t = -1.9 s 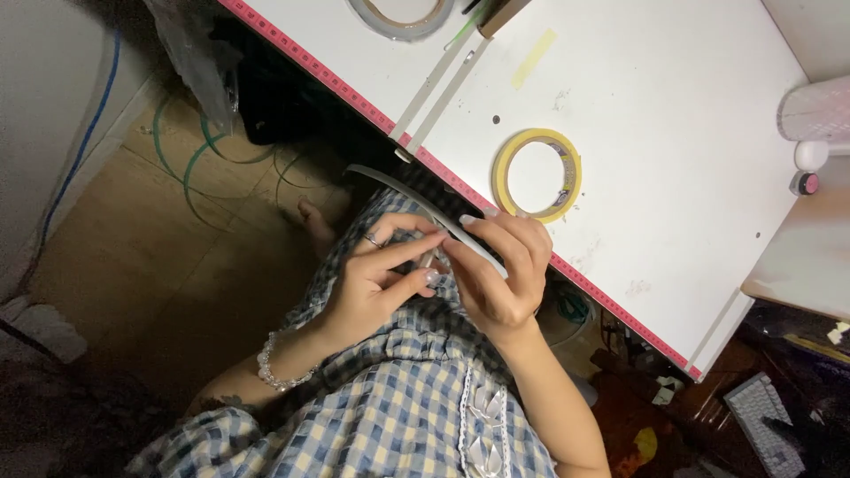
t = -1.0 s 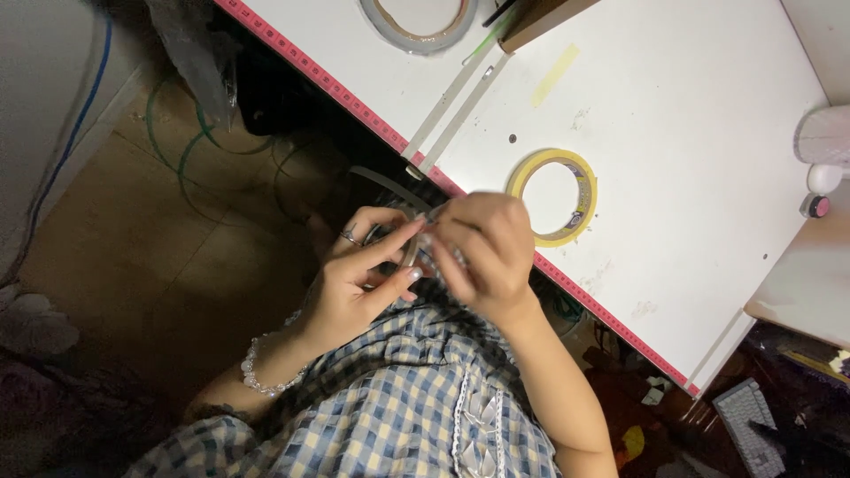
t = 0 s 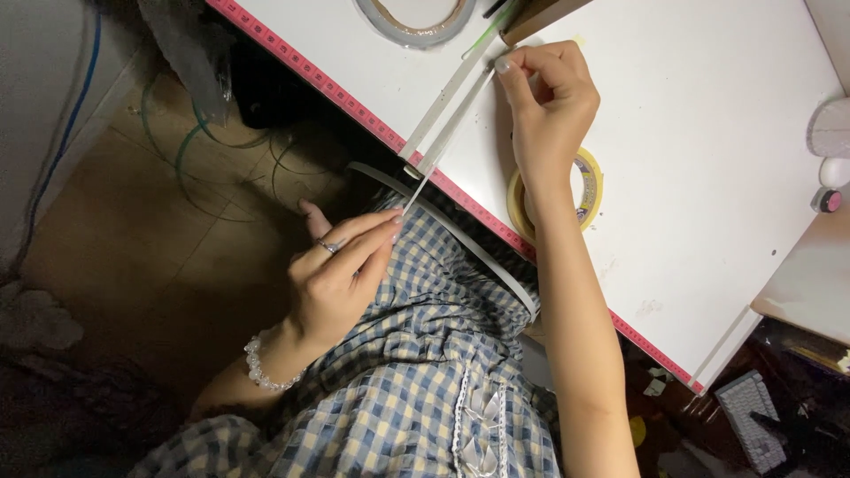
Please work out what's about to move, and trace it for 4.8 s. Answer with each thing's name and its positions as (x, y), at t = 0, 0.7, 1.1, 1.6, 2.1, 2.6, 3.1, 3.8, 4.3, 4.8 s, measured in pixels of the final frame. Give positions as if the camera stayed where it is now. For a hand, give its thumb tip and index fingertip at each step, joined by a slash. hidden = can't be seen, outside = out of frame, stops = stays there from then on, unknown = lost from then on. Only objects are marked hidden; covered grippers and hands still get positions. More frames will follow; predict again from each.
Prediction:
thin white tape roll: (372, 242) (381, 227) (379, 225) (381, 226) (380, 225) (380, 224) (381, 224) (381, 224) (385, 213) (379, 175)
left hand: (391, 226)/(398, 223) (390, 215)/(403, 215) (382, 215)/(401, 214) (384, 217)/(401, 217) (383, 219)/(399, 215) (385, 218)/(397, 215) (385, 217)/(400, 216) (383, 211)/(399, 214) (397, 200)/(393, 191) (386, 174)/(397, 159)
right hand: (506, 61)/(500, 69) (512, 56)/(506, 66) (513, 58)/(509, 70) (515, 57)/(512, 70) (517, 58)/(508, 65) (504, 70)/(508, 71) (464, 101)/(506, 64) (421, 164)/(481, 118) (433, 151)/(470, 127) (469, 197)/(477, 188)

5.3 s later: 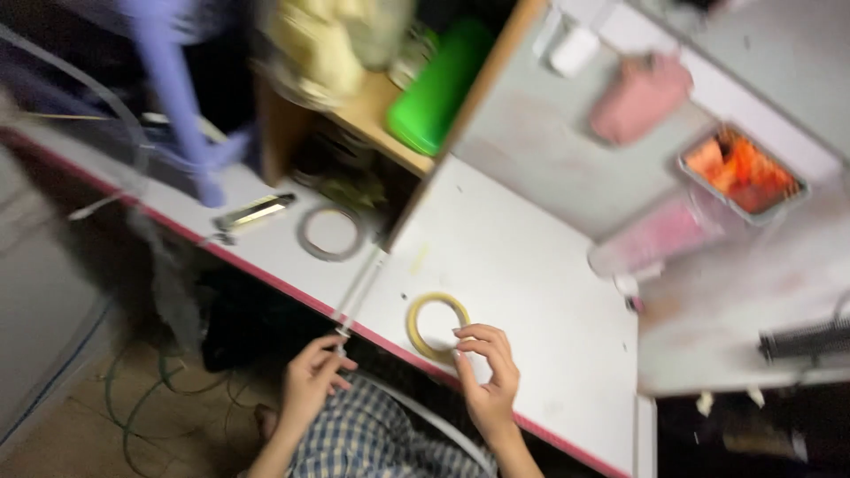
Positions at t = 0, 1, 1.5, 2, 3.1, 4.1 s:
thin white tape roll: (332, 358) (319, 340) (318, 341) (313, 347) (313, 354) (297, 357)
steel scissors: hidden hidden hidden (546, 308) (404, 351) (462, 347)
left hand: (339, 355)/(346, 342) (322, 335)/(331, 332) (321, 334)/(331, 333) (317, 340)/(323, 337) (319, 342)/(325, 341) (304, 354)/(310, 353)
right hand: (458, 350)/(459, 353) outside unknown

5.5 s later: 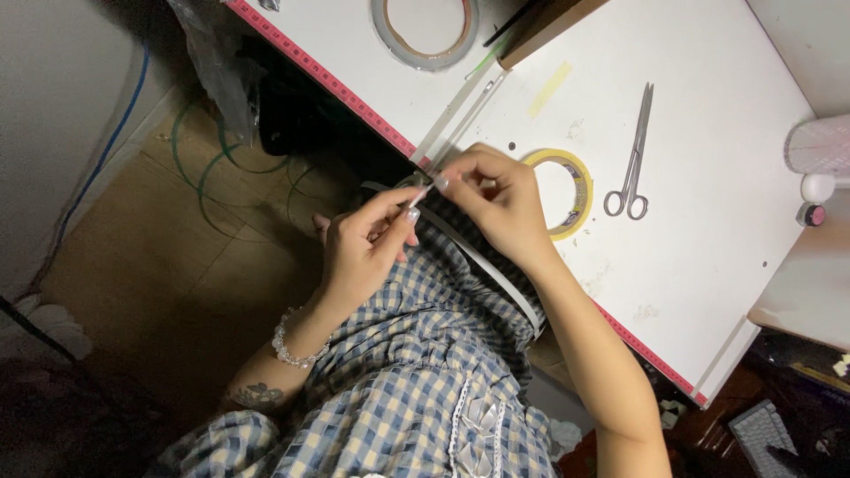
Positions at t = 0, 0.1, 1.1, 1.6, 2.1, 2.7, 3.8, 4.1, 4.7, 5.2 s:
thin white tape roll: (396, 219) (395, 220) (379, 230) (375, 230) (374, 227) (373, 229) (373, 235) (371, 236) (372, 239) (349, 234)
gray tape roll: (425, 21) (425, 21) (425, 21) (425, 21) (425, 21) (425, 21) (425, 21) (425, 21) (407, 37) (411, 40)
left hand: (408, 214)/(419, 193) (404, 215)/(406, 176) (394, 221)/(400, 202) (388, 218)/(395, 198) (383, 217)/(392, 200) (383, 218)/(394, 202) (381, 229)/(394, 217) (379, 229)/(392, 218) (381, 230)/(395, 219) (363, 225)/(369, 205)
right hand: (444, 181)/(443, 175) (457, 151)/(457, 150) (506, 76)/(503, 78) (510, 78)/(509, 86) (510, 76)/(508, 85) (516, 82)/(513, 88) (488, 96)/(482, 95) (490, 118)/(484, 116) (480, 78)/(482, 76) (510, 78)/(506, 77)

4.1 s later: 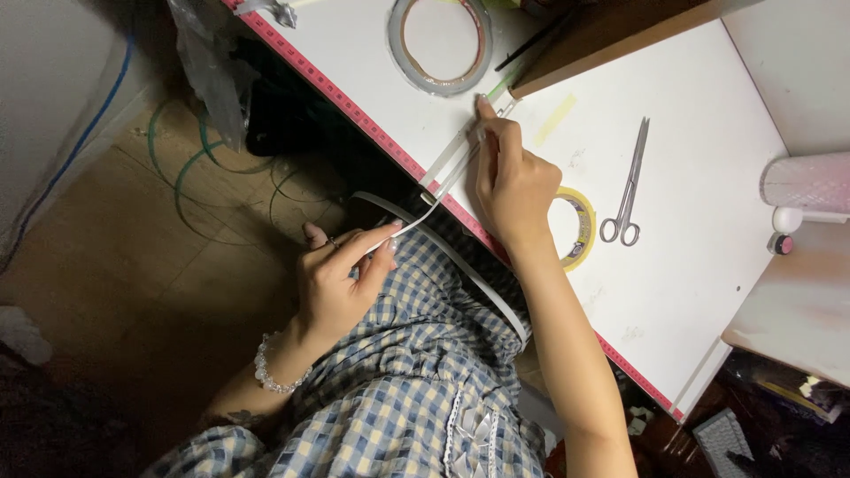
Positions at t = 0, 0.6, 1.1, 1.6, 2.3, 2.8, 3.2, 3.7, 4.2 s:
thin white tape roll: (376, 246) (377, 248) (354, 243) (374, 239) stops
gray tape roll: (440, 42) (420, 47) stops
left hand: (384, 238)/(398, 227) (386, 239)/(401, 228) (369, 234)/(376, 214) (384, 230)/(394, 213) (383, 226)/(393, 211) (383, 227)/(392, 210) (383, 229)/(393, 213) stops
right hand: (496, 131)/(491, 129) (488, 91)/(490, 89) (517, 93)/(513, 91) (512, 80)/(511, 74) (514, 84)/(511, 81) (513, 81)/(514, 87) (521, 110)/(509, 90) (485, 175)/(463, 140) (488, 180)/(460, 142)

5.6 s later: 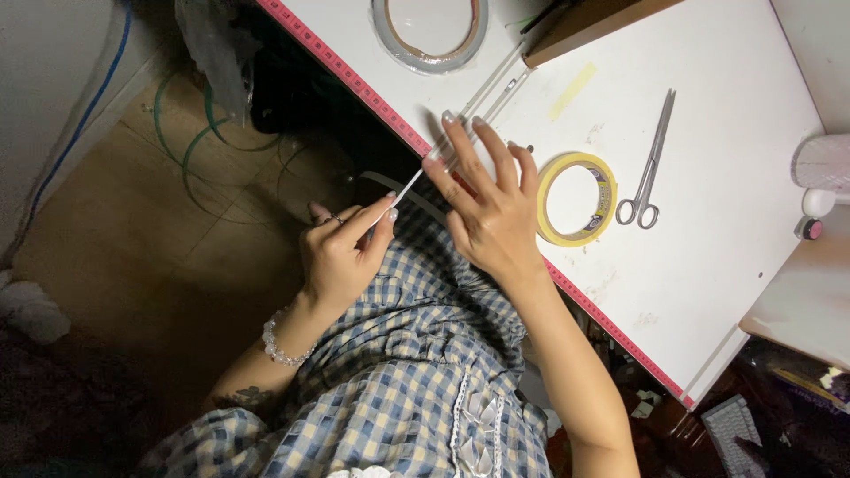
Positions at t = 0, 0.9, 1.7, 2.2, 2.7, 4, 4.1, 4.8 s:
thin white tape roll: (376, 223) (382, 199) (377, 194) (373, 196) (377, 191) (383, 194) (383, 193) (378, 207)
steel scissors: (653, 165) (653, 165) (648, 238) (638, 290) (639, 314) (526, 149) (519, 210) (494, 208)
left hand: (387, 212)/(393, 200) (384, 196)/(390, 180) (378, 195)/(385, 179) (376, 195)/(381, 180) (376, 198)/(383, 183) (386, 201)/(390, 192) stops
right hand: (461, 194)/(418, 163) (648, 238)/(649, 232) (651, 284)/(665, 270) (629, 338)/(640, 317) (632, 357)/(632, 345) (525, 202)/(533, 169) (524, 247)/(521, 214) (528, 244)/(514, 243)

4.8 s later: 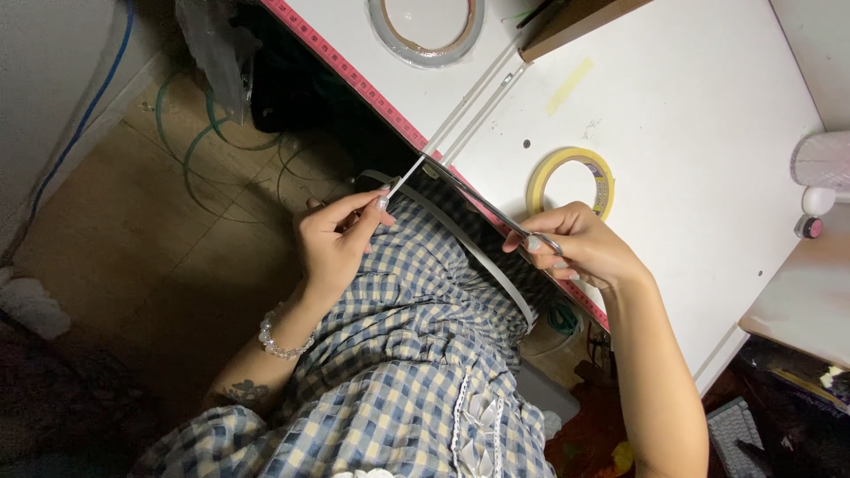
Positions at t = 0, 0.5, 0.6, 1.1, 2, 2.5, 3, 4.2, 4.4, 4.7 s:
thin white tape roll: (373, 207) (376, 212) (373, 209) (332, 223) (392, 258) (426, 254) (408, 253) (393, 257) stops
steel scissors: (489, 208) (489, 212) (490, 213) (627, 274) (681, 227) (694, 254) stops
left hand: (379, 201)/(383, 191) (384, 208)/(390, 197) (381, 206)/(387, 198) (343, 217)/(351, 210) (420, 247)/(424, 243) (447, 270)/(452, 264) (433, 268)/(436, 261) (404, 251)/(407, 246) stops
right hand: (522, 244)/(509, 244) (517, 251)/(506, 243) (515, 253)/(506, 248) (633, 312)/(604, 294) (659, 261)/(674, 250) (500, 243)/(487, 234) (484, 243)/(482, 240) (544, 94)/(543, 103) stops

